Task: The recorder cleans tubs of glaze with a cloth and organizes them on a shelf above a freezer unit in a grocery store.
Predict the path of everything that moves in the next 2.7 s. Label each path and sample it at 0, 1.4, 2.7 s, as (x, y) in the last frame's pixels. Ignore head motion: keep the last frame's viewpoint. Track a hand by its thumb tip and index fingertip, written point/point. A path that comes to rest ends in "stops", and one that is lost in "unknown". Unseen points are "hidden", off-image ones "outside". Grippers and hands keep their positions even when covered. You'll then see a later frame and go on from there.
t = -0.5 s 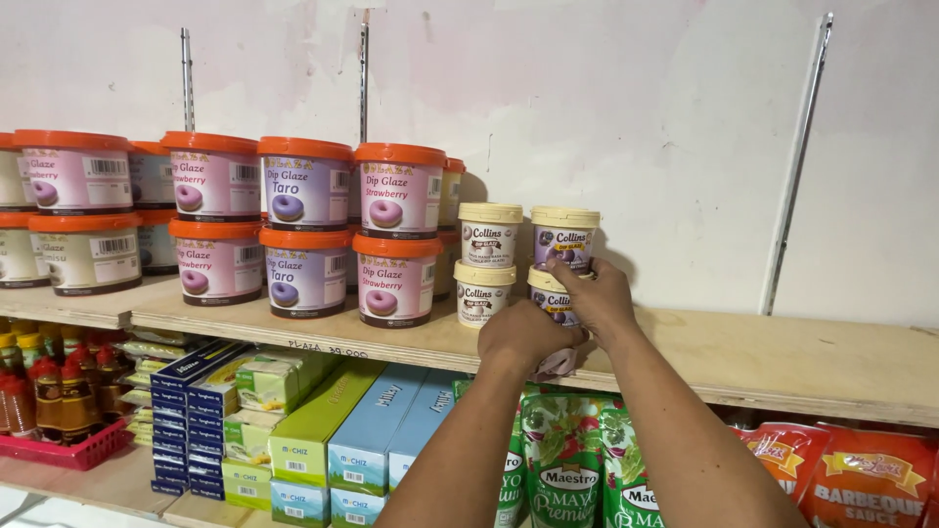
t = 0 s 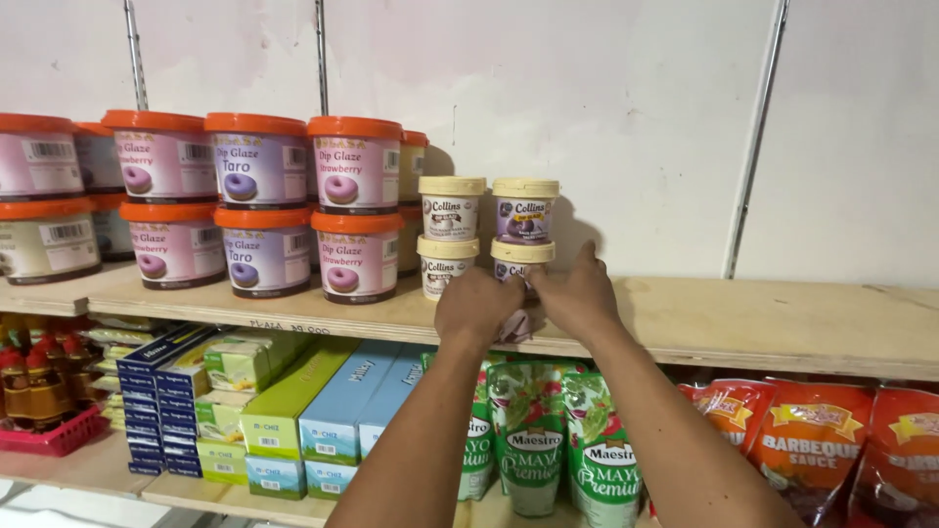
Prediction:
pinkish cleaning cloth: (512, 327) (639, 348) outside
left hand: (518, 277)/(488, 291) (639, 340)/(629, 334) outside
right hand: (529, 273)/(598, 244) (659, 386)/(684, 319) outside

